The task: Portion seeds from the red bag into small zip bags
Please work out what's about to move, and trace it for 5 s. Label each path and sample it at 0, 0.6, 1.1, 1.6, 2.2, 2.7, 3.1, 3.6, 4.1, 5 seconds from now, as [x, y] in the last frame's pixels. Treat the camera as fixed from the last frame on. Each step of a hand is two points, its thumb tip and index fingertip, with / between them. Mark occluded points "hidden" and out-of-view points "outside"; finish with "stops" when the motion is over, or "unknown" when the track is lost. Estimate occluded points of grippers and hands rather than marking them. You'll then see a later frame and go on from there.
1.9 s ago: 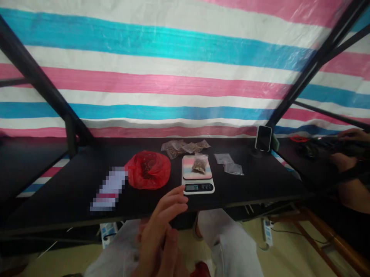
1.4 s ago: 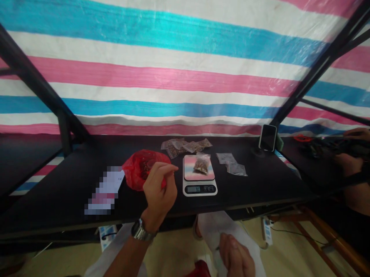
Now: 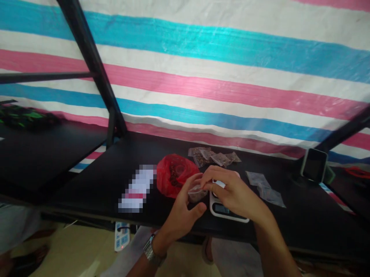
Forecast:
small zip bag of seeds: [197, 194] [146, 195] [163, 196] [170, 193] [178, 192] [166, 189] [170, 186] [167, 183] [173, 185] [174, 184]
small clear plastic scoop cup: [179, 168] [179, 169] [179, 169] [181, 171] [184, 175] [184, 173] [187, 172] [187, 173] [186, 171] [190, 164]
left hand: [206, 203]/[204, 176] [162, 189]/[166, 182] [175, 195]/[175, 188] [177, 190]/[174, 185] [185, 189]/[183, 187] [171, 183]/[173, 184] [173, 182]/[176, 184] [171, 180]/[173, 180] [180, 182]/[173, 173] [181, 182]/[175, 175]
right hand: [206, 182]/[202, 193] [180, 172]/[180, 175] [180, 169]/[178, 164] [186, 174]/[181, 167] [183, 178]/[177, 172] [182, 175]/[178, 172] [185, 173]/[180, 170] [187, 173]/[182, 171] [188, 169]/[185, 167] [191, 168]/[188, 160]

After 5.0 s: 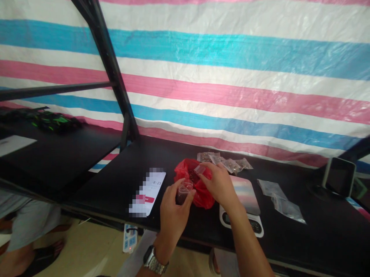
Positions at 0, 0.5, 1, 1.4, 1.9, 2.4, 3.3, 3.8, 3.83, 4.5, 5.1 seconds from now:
small zip bag of seeds: [184, 191] [181, 189] [176, 188] [182, 190] [180, 189] [195, 202] [246, 191] [246, 191] [246, 191] [244, 190] [233, 183]
small clear plastic scoop cup: [199, 170] [193, 177] [189, 174] [190, 175] [194, 168] [197, 176] [193, 172] stops
left hand: [190, 189]/[185, 181] [188, 183]/[184, 182] [186, 184]/[177, 178] [191, 187]/[183, 178] [188, 186]/[180, 176] [191, 192]/[192, 178] [220, 204]/[225, 199] [218, 204]/[225, 205] [218, 203]/[225, 204] [214, 202]/[223, 205] [227, 172]/[227, 172]
right hand: [200, 174]/[197, 166] [191, 179]/[188, 177] [194, 172]/[192, 173] [194, 180]/[192, 174] [197, 176]/[194, 167] [200, 187]/[195, 180] [259, 175]/[255, 177] [263, 179]/[255, 180] [262, 179]/[255, 180] [246, 175]/[245, 179] [238, 178]/[235, 178]

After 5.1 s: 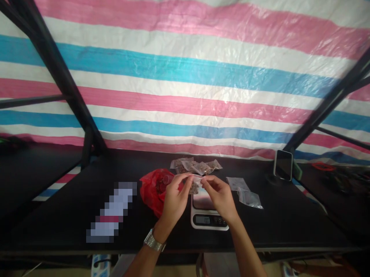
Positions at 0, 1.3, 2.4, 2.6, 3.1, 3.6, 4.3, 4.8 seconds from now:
small zip bag of seeds: [196, 185] [182, 189] [212, 173] stops
small clear zip bag: [237, 184] [237, 184] [237, 184] [237, 184] [234, 180] [190, 191] [156, 204] [155, 199]
left hand: [191, 176]/[193, 176] [176, 179]/[179, 182] [175, 189]/[181, 190] [173, 185]/[179, 187] [169, 185]/[176, 188] [193, 197]/[189, 179] [156, 193]/[157, 194] [153, 186]/[156, 185]
right hand: [201, 180]/[200, 181] [180, 178]/[179, 182] [223, 182]/[222, 194] [225, 183]/[222, 187] [233, 181]/[230, 182] [189, 186]/[189, 191] [171, 180]/[172, 181] [167, 182]/[165, 182]

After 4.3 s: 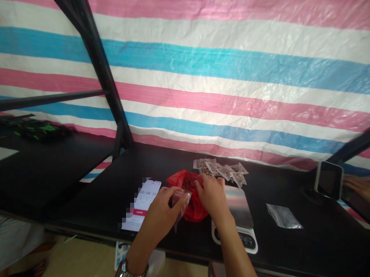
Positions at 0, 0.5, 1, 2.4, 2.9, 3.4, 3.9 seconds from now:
small clear zip bag: [182, 203] [181, 197] [170, 194] [197, 224] [200, 237] [205, 250] [204, 247]
small clear plastic scoop cup: hidden hidden [187, 188] [197, 190] [196, 199] [198, 203] [199, 209]
red plastic bag of seeds: [188, 194] [188, 194] [188, 194] [191, 195] [192, 200] stops
left hand: [185, 194]/[185, 194] [183, 186]/[184, 185] [169, 180]/[167, 182] [200, 219]/[203, 220] [215, 256]/[219, 247] [206, 242]/[206, 235] [204, 241]/[205, 236]
right hand: [197, 181]/[197, 182] [192, 182]/[190, 182] [192, 187]/[188, 185] [199, 189]/[196, 188] [198, 201]/[192, 196] [203, 206]/[197, 205] [201, 212]/[196, 207]

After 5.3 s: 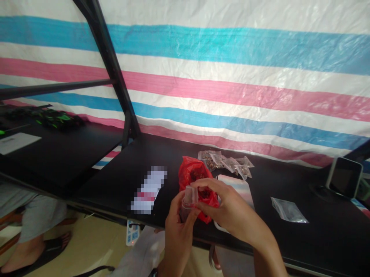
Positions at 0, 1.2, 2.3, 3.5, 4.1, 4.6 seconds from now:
small clear zip bag: [187, 209] [185, 207] [181, 198] [182, 205] [175, 200] [177, 203]
small clear plastic scoop cup: [191, 195] [198, 182] [204, 184] [198, 182] [194, 191] [197, 193]
left hand: [195, 203]/[186, 191] [190, 194]/[181, 191] [188, 193]/[176, 183] [190, 196]/[182, 190] [174, 185]/[173, 183] [176, 188]/[174, 186]
right hand: [197, 203]/[188, 188] [198, 185]/[191, 180] [205, 181]/[203, 180] [199, 184]/[192, 179] [191, 194]/[187, 190] [203, 193]/[197, 190]

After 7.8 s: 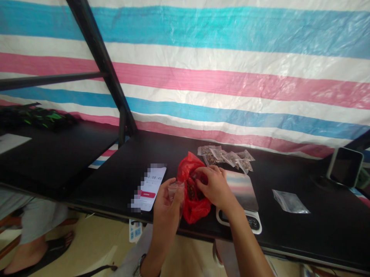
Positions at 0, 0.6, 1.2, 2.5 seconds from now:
small clear plastic scoop cup: [198, 178] [196, 175] [192, 181] [196, 188]
left hand: [182, 184]/[175, 180] [176, 184]/[169, 181] [175, 182]/[171, 182] [170, 180]/[167, 182]
right hand: [198, 180]/[193, 174] [200, 177]/[196, 173] [192, 182]/[187, 178] [198, 190]/[194, 186]

